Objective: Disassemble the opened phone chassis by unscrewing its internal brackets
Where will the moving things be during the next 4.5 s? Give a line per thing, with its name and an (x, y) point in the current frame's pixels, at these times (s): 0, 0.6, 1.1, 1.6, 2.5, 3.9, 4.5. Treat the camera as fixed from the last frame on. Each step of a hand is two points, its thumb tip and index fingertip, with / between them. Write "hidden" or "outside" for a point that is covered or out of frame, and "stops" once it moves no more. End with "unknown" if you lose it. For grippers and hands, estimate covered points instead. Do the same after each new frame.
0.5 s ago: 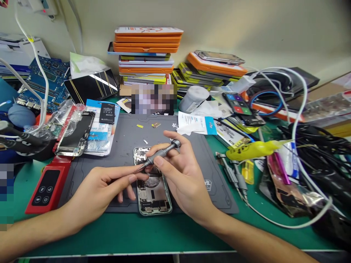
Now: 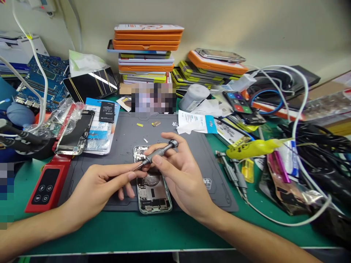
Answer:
right hand: (155, 154)/(164, 138) (152, 159)/(166, 145) (154, 157)/(167, 141) (153, 164)/(169, 147) (153, 156)/(164, 140) (153, 156)/(163, 139) (151, 157)/(161, 140)

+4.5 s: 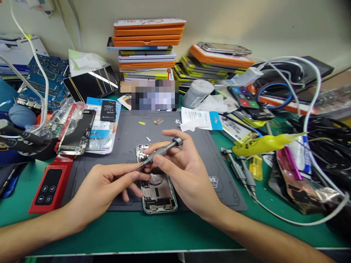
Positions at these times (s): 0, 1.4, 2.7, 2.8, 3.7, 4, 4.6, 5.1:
gray precision screwdriver: (160, 152) (162, 153) (179, 141) (195, 135) (210, 200) (210, 197) (205, 196) (200, 196)
left hand: (142, 171)/(150, 165) (143, 171)/(151, 162) (140, 170)/(143, 173) (138, 173)/(138, 185) (144, 209)/(148, 209) (144, 206)/(152, 196) (143, 202)/(148, 196) (143, 199)/(146, 197)
right hand: (155, 156)/(164, 137) (160, 157)/(167, 139) (175, 139)/(183, 121) (191, 133)/(205, 113) (182, 197)/(231, 188) (182, 196)/(233, 185) (182, 195)/(227, 182) (178, 194)/(222, 179)

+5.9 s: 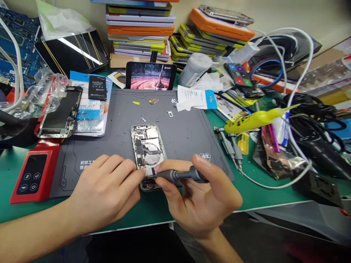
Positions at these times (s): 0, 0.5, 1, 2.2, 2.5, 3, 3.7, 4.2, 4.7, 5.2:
gray precision screwdriver: (180, 175) (173, 176) (174, 175) (170, 176) (168, 181) (168, 182) (162, 180) (167, 181) stops
left hand: (136, 177)/(142, 172) (137, 177)/(142, 174) (135, 178)/(139, 176) (136, 177)/(140, 175) (135, 177)/(141, 175) (135, 177)/(141, 176) (134, 176)/(138, 178) (135, 177)/(139, 177) stops
right hand: (159, 176)/(195, 153) (156, 174)/(184, 152) (155, 174)/(187, 158) (153, 177)/(181, 156) (167, 185)/(183, 175) (179, 188)/(185, 173) (176, 184)/(174, 168) (178, 186)/(177, 172) (182, 187)/(176, 172) (179, 187)/(176, 172)

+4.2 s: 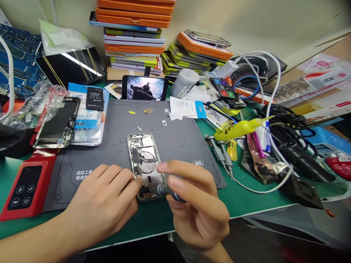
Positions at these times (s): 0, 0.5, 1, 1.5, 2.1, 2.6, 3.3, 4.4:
gray precision screwdriver: (163, 191) (164, 191) (165, 191) (165, 192) (166, 194) (174, 185) (208, 175) (219, 150)
dark gray precision screwdriver: (217, 150) (217, 150) (217, 150) (217, 150) (217, 150) (217, 150) (217, 150) (249, 142)
left hand: (132, 187)/(136, 187) (132, 186)/(137, 186) (133, 186)/(138, 185) (133, 186)/(137, 186) (131, 184)/(137, 184) (133, 184)/(138, 183) (132, 183)/(136, 183) (131, 183)/(138, 178)
right hand: (174, 195)/(172, 182) (178, 197)/(172, 183) (175, 197)/(172, 183) (175, 198)/(174, 184) (170, 193)/(178, 181) (169, 192)/(188, 177) (212, 183)/(265, 167) (237, 143)/(252, 128)

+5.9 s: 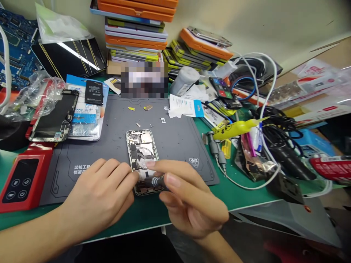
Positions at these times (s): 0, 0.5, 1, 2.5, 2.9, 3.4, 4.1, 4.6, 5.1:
gray precision screwdriver: (214, 147) (214, 147) (214, 147) (214, 147) hidden hidden (232, 139) (198, 148) (185, 150)
dark gray precision screwdriver: (157, 181) (152, 185) (156, 182) (209, 195) (202, 151) (217, 153) stops
left hand: (129, 180)/(134, 183) (123, 178)/(127, 185) (123, 178)/(128, 186) (130, 182)/(137, 179) (130, 183)/(140, 177) stops
right hand: (160, 190)/(175, 180) (162, 189)/(162, 186) (165, 187)/(170, 178) (210, 193)/(258, 188) (200, 150)/(198, 142) (211, 138)/(212, 138) (224, 141)/(227, 135) (192, 145)/(189, 139) (211, 142)/(204, 141)

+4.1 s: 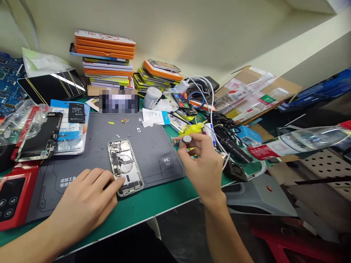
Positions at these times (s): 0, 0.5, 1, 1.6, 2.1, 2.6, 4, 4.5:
gray precision screwdriver: (185, 142) (165, 152) (156, 154) stops
gray precision screwdriver: hidden hidden hidden (187, 147) (143, 136) (111, 136) (137, 132) (143, 157)
left hand: (113, 187)/(122, 181) (112, 187)/(121, 181) (113, 187)/(122, 180) (113, 188)/(122, 182) (112, 188)/(121, 182) (111, 187)/(119, 184) (111, 173)/(117, 172) (118, 178)/(123, 170)
right hand: (181, 144)/(183, 139) (160, 149)/(158, 145) (174, 146)/(172, 145) (188, 149)/(187, 151) (146, 139)/(141, 129) (115, 140)/(103, 134) (141, 125)/(141, 114) (142, 159)/(150, 139)

